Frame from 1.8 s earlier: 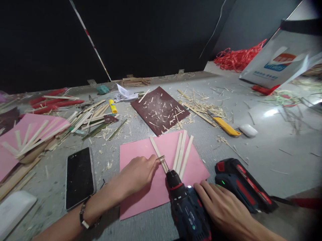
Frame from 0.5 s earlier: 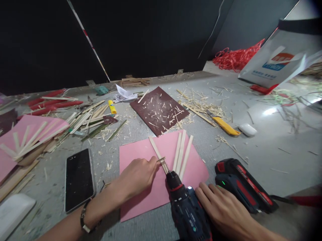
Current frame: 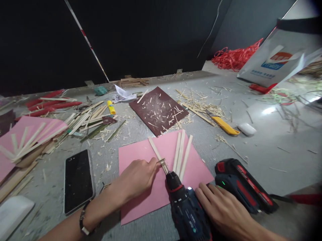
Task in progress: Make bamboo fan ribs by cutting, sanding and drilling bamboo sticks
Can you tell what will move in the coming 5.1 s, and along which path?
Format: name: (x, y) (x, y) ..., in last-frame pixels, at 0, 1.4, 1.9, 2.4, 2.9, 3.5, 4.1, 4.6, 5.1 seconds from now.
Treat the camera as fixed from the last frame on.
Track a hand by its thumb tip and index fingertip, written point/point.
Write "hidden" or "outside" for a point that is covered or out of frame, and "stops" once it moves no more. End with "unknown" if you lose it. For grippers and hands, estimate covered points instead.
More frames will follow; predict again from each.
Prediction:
black and red cordless drill: (202, 202) (202, 202) (202, 201) (204, 202) (203, 202) (204, 202) (221, 143) (232, 106) (229, 101)
flat bamboo stick: (157, 162) (162, 170) (160, 165) (137, 138) (139, 139) (145, 148) (145, 150) (147, 149) (150, 147)
left hand: (159, 166)/(154, 170) (162, 173)/(158, 177) (160, 167)/(156, 170) (138, 142)/(138, 147) (140, 141)/(136, 152) (149, 148)/(140, 163) (149, 149)/(139, 165) unknown
right hand: (210, 198)/(197, 194) (209, 196)/(196, 193) (210, 196)/(196, 193) (211, 198)/(196, 193) (209, 197)/(195, 189) (210, 197)/(195, 188) unknown

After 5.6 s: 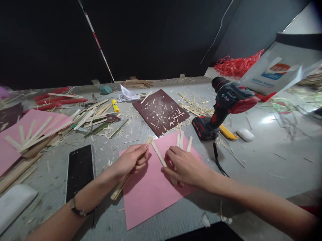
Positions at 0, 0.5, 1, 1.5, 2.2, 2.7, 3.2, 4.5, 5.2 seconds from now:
flat bamboo stick: (132, 169) (138, 168) (146, 167) (138, 169) (142, 165) (143, 165) (129, 163) (127, 159) (127, 159)
flat bamboo stick: hidden hidden hidden hidden (152, 157) (153, 169) (161, 146) (152, 149) (155, 147)
flat bamboo stick: (162, 159) (163, 139) (161, 146) (209, 146) (158, 167) (158, 166) (168, 146) (154, 149) (157, 146)
left hand: (150, 145)/(146, 157) (156, 151)/(149, 167) (161, 158)/(154, 173) (152, 149)/(150, 165) (160, 153)/(157, 164) (164, 160)/(159, 161) (140, 135)/(138, 134) (154, 155)/(155, 156) (157, 154)/(159, 158)
right hand: (165, 166)/(169, 164) (174, 140)/(171, 143) (166, 152)/(165, 155) (218, 122)/(215, 128) (162, 155)/(167, 159) (159, 155)/(162, 160) (166, 140)/(174, 148) (158, 143)/(157, 150) (157, 146)/(153, 150)

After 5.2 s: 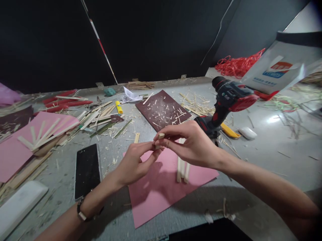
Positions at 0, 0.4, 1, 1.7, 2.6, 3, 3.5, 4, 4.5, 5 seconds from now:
black and red cordless drill: (226, 106) (226, 106) (226, 106) (226, 106) (224, 104) (221, 129) (214, 176) (209, 178) (206, 177) (206, 178)
flat bamboo stick: (158, 143) (160, 143) (158, 145) (161, 152) (149, 166) (152, 152) (149, 145) (153, 145) (153, 147) (153, 148)
flat bamboo stick: (160, 143) (162, 143) (160, 145) (163, 152) (150, 167) (153, 153) (150, 146) (154, 146) (154, 148) (154, 148)
left hand: (160, 151)/(162, 154) (160, 153)/(167, 161) (159, 150)/(162, 154) (167, 153)/(168, 164) (162, 148)/(162, 160) (160, 150)/(160, 158) (153, 145)/(155, 153) (155, 146)/(154, 156) stops
right hand: (160, 142)/(156, 146) (158, 136)/(158, 143) (162, 141)/(159, 146) (162, 148)/(162, 152) (208, 105)/(211, 108) unknown

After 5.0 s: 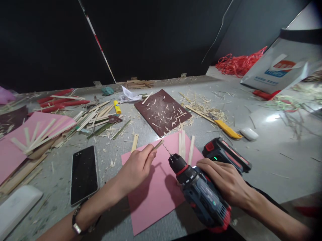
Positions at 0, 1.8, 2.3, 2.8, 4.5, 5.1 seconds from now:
black and red cordless drill: (209, 185) (218, 188) (215, 184) (215, 187) (242, 116) (242, 115)
flat bamboo stick: (152, 151) (160, 168) (164, 178) (123, 127) (136, 153) (162, 171)
flat bamboo stick: (153, 151) (161, 170) (165, 179) (124, 128) (138, 153) (165, 167)
left hand: (156, 151)/(154, 161) (157, 176)/(164, 179) (158, 186)/(168, 186) (132, 136)/(131, 142) (144, 134)/(147, 144) (171, 163)/(171, 178)
right hand: (210, 173)/(196, 171) (226, 190)/(207, 182) (219, 182)/(203, 177) (221, 182)/(202, 175) (230, 122)/(233, 121) (176, 153)/(179, 156)

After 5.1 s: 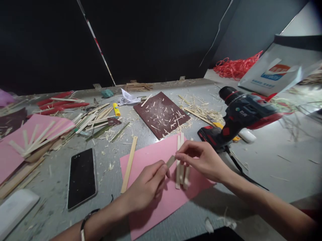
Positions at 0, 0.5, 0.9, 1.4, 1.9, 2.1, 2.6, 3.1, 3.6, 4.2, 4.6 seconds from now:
flat bamboo stick: (160, 174) (132, 165) (130, 161) stops
flat bamboo stick: (164, 171) (160, 172) (163, 171) (151, 160) (150, 162) (151, 161) (151, 151) (150, 150) (152, 153) (153, 154) (153, 157)
flat bamboo stick: (178, 165) (178, 165) (178, 165) (178, 165) (177, 166) (172, 161) (159, 150) (153, 153) (155, 155) (155, 157) (156, 159)
left hand: (169, 167)/(170, 181) (140, 144)/(135, 151) (172, 174)/(167, 180) (157, 152)/(159, 161) (156, 151)/(159, 157) (157, 151)/(162, 158) (153, 153)/(159, 144) (154, 156)/(153, 156) (156, 158)/(158, 160) (155, 161)/(161, 162) (154, 162)/(162, 164)
right hand: (174, 156)/(177, 159) (181, 145)/(183, 150) (173, 153)/(176, 157) (178, 149)/(179, 138) (176, 148)/(179, 136) (173, 139)/(179, 131) (157, 131)/(155, 129) (148, 151)/(148, 148) (153, 152)/(153, 153) (152, 154)/(153, 157) (154, 158)/(154, 160)

